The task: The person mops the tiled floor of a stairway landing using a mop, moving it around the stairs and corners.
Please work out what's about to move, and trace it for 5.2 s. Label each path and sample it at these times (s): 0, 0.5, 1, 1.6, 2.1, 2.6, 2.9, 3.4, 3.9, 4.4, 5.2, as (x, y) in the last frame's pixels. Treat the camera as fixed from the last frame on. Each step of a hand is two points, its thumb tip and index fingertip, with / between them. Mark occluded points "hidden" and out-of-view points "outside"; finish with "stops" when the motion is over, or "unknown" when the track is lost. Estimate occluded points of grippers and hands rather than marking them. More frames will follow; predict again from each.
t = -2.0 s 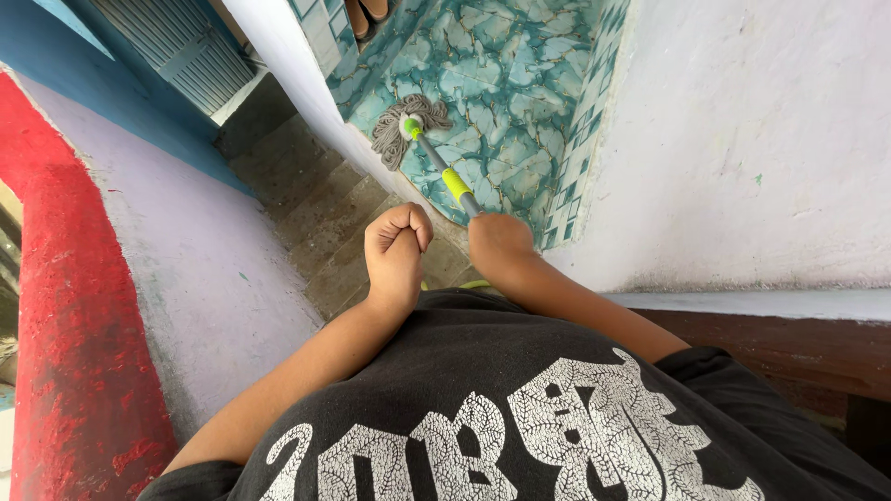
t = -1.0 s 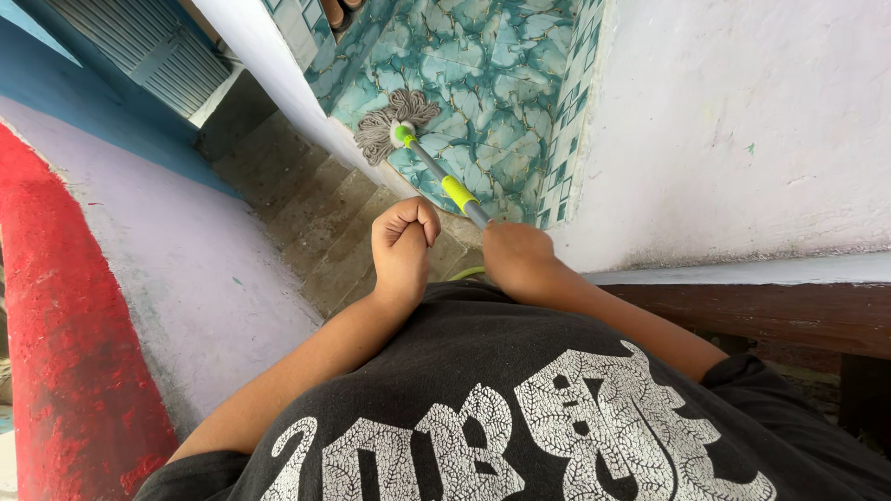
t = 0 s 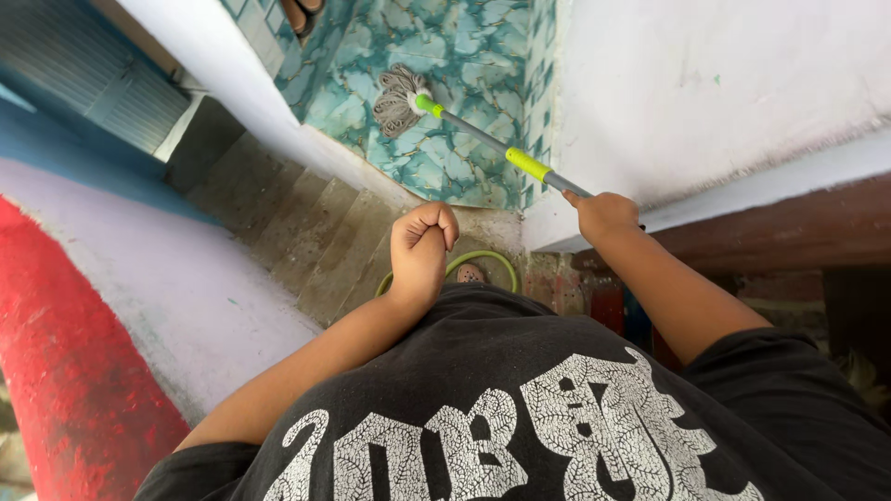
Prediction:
grey and green string mop: (479, 135) (541, 207) (534, 233) (535, 116) (514, 123) (509, 189) (503, 151) (514, 109) (509, 198) (490, 132) (504, 212)
left hand: (439, 239)/(446, 247) (485, 250)/(491, 259) (455, 248)/(459, 257) (407, 244)/(412, 252) (434, 243)/(439, 250) (437, 249)/(438, 258) (437, 252)/(439, 260) (390, 242)/(391, 250) (361, 223)/(355, 230) (356, 249)/(349, 258) (378, 230)/(365, 240)
right hand: (588, 207)/(565, 190) (609, 355)/(596, 308) (581, 366)/(586, 353) (562, 204)/(558, 180) (539, 220)/(540, 197) (513, 277)/(521, 276) (495, 236)/(500, 238) (549, 201)/(545, 184) (567, 322)/(568, 291) (509, 198)/(516, 192) (596, 327)/(589, 292)

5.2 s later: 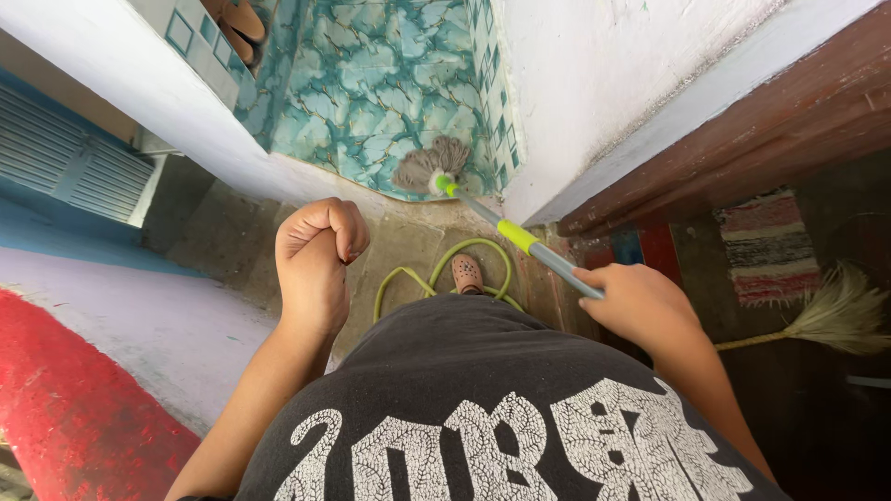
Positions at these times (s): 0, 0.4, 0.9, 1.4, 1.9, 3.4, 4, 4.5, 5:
grey and green string mop: (479, 209) (483, 215) (438, 142) (445, 163) (466, 198) (431, 164) (426, 168) (428, 195) (393, 131)
left hand: (353, 242)/(341, 253) (357, 256)/(352, 266) (360, 268)/(357, 275) (336, 283)/(334, 287) (375, 255)/(375, 259) (342, 276)/(341, 285) (323, 279)/(320, 283) (322, 293)/(318, 304) (297, 316)/(294, 324)
right hand: (587, 306)/(574, 274) (605, 302)/(597, 271) (489, 236)/(487, 211) (539, 272)/(531, 235) (581, 305)/(574, 270) (501, 257)/(498, 241) (525, 262)/(507, 229) (516, 300)/(501, 267) (440, 225)/(449, 222)

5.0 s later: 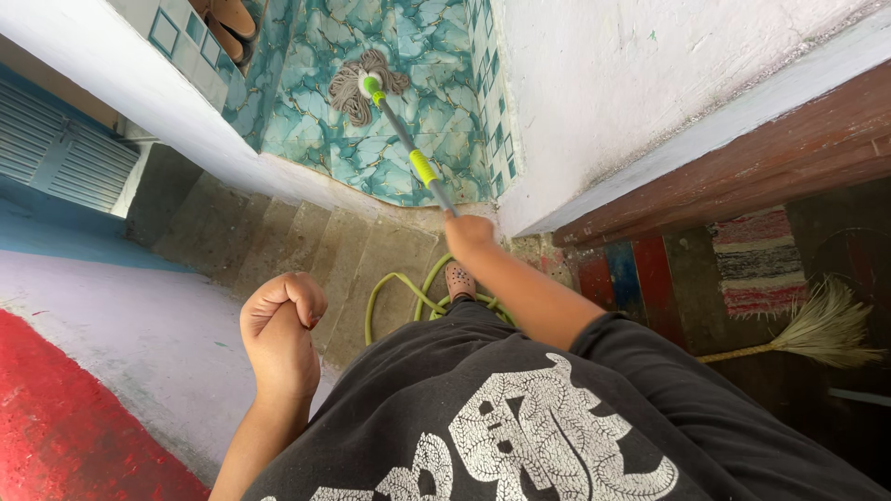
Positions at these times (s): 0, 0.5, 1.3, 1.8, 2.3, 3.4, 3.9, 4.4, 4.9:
grey and green string mop: (398, 127) (453, 196) (402, 120) (436, 175) (422, 142) (419, 166) (406, 114) (406, 163) (410, 172)
left hand: (308, 314)/(305, 321) (332, 290)/(330, 295) (334, 283)/(334, 294) (353, 279)/(354, 285) (352, 281)/(353, 288) (347, 282)/(348, 288) (343, 295)/(345, 298) (349, 289)/(352, 293) (352, 290)/(354, 295)
right hand: (447, 220)/(456, 218) (585, 304)/(553, 268) (462, 219)/(450, 189) (541, 250)/(516, 224) (504, 191)/(485, 171) (475, 229)/(483, 207) (487, 193)/(474, 167) (506, 229)/(484, 201) (499, 243)/(482, 223)

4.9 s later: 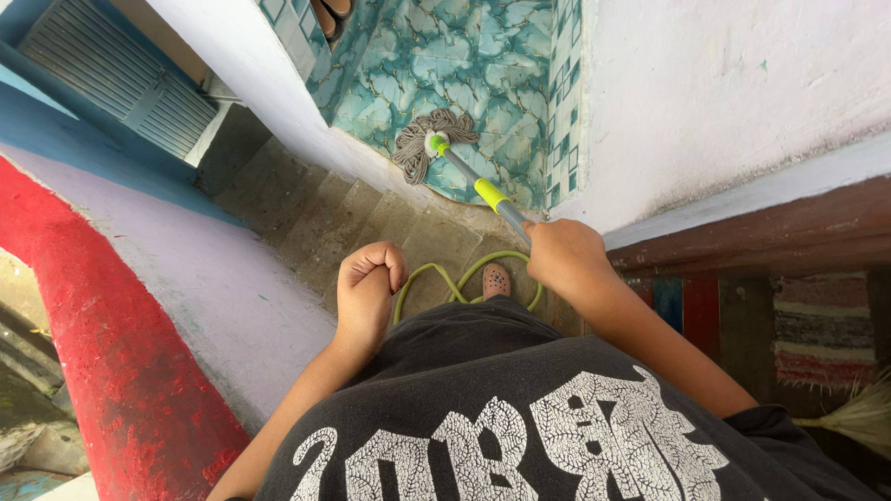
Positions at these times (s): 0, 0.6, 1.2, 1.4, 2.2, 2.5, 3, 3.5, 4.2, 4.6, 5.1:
grey and green string mop: (465, 168) (438, 132) (447, 178) (440, 161) (456, 137) (484, 197) (486, 177) (460, 91) (499, 168) (492, 176) (485, 117)
left hand: (392, 279)/(395, 286) (387, 284)/(391, 288) (395, 286)/(397, 293) (396, 287)/(398, 294) (405, 275)/(407, 280) (421, 282)/(424, 288) (419, 280)/(421, 285) (370, 288)/(372, 291) (417, 251)/(419, 255) (402, 263)/(405, 269) (389, 271)/(393, 278)
right hand: (544, 254)/(529, 230) (495, 220)/(489, 204) (556, 259)/(533, 232) (554, 222)/(527, 199) (566, 189)/(560, 171) (561, 270)/(561, 256) (550, 252)/(549, 245) (511, 167)/(517, 176) (560, 260)/(553, 238) (546, 264)/(547, 255) (528, 209)/(534, 216)

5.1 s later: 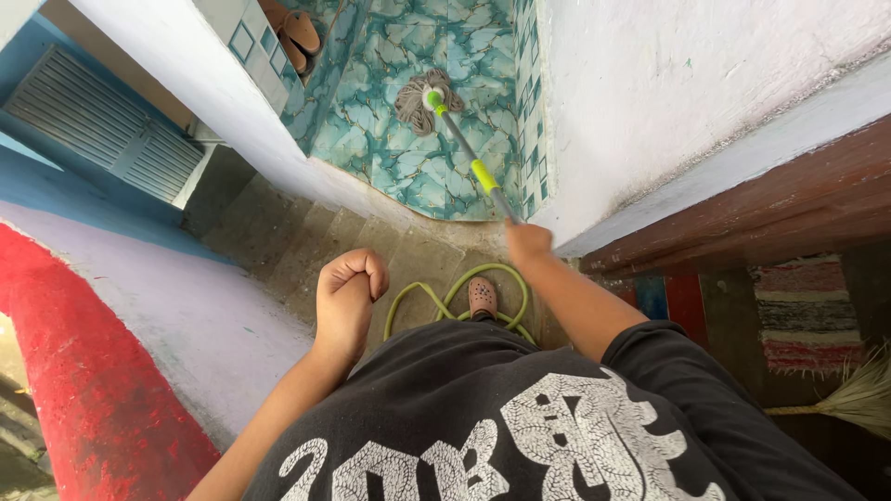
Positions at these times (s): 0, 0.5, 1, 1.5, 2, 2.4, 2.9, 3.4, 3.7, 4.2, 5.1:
grey and green string mop: (459, 138) (474, 188) (461, 186) (482, 134) (486, 148) (472, 176) (478, 145) (471, 162) (465, 182) (465, 172) (470, 155)
left hand: (370, 288)/(374, 294) (393, 279)/(396, 285) (370, 284)/(372, 287) (353, 280)/(352, 284) (358, 271)/(358, 272) (350, 273)/(349, 277) (355, 281)/(354, 285) (364, 277)/(362, 280) (358, 279)/(356, 282) (347, 283)/(346, 287) (334, 285)/(334, 288)
right hand: (506, 223)/(513, 229) (488, 274)/(491, 271) (392, 238)/(391, 206) (474, 191)/(491, 174) (503, 224)/(506, 214) (438, 247)/(441, 242) (456, 218)/(460, 222) (471, 239)/(477, 228) (450, 272)/(454, 265) (450, 244)/(456, 227) (459, 229)/(462, 210)

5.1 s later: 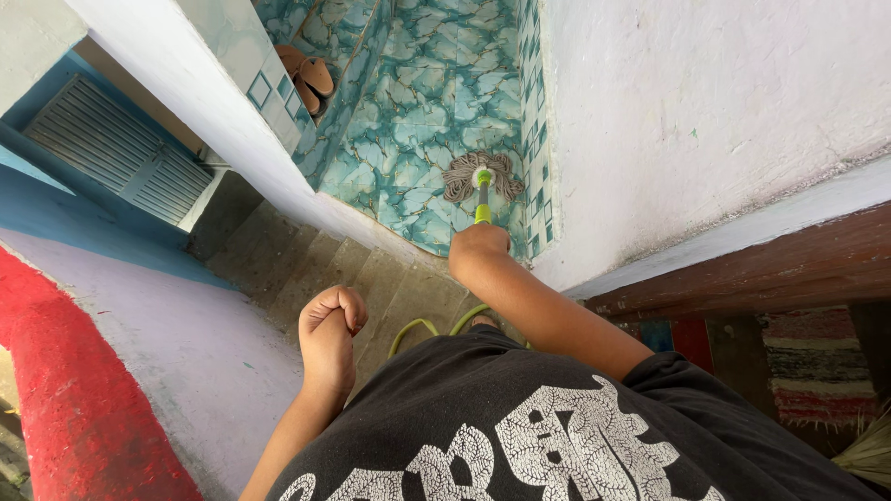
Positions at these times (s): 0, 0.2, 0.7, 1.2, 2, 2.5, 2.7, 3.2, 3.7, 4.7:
grey and green string mop: (483, 196) (489, 194) (497, 177) (517, 163) (477, 221) (459, 249) (476, 212) (488, 181) (475, 253) (509, 252)
left hand: (351, 321)/(351, 325) (359, 319)/(359, 322) (362, 318)/(362, 320) (351, 321)/(352, 325) (353, 317)/(353, 322) (340, 318)/(336, 323) (338, 314)/(334, 319) (334, 311)/(332, 315) (352, 310)/(349, 315) (334, 311)/(330, 317)
right hand: (471, 267)/(474, 248) (480, 262)/(484, 246) (495, 254)/(497, 243) (547, 238)/(551, 225) (514, 304)/(517, 289) (477, 341)/(486, 336) (488, 306)/(496, 290) (523, 247)/(525, 243) (496, 346)/(521, 343) (641, 324)/(640, 311)

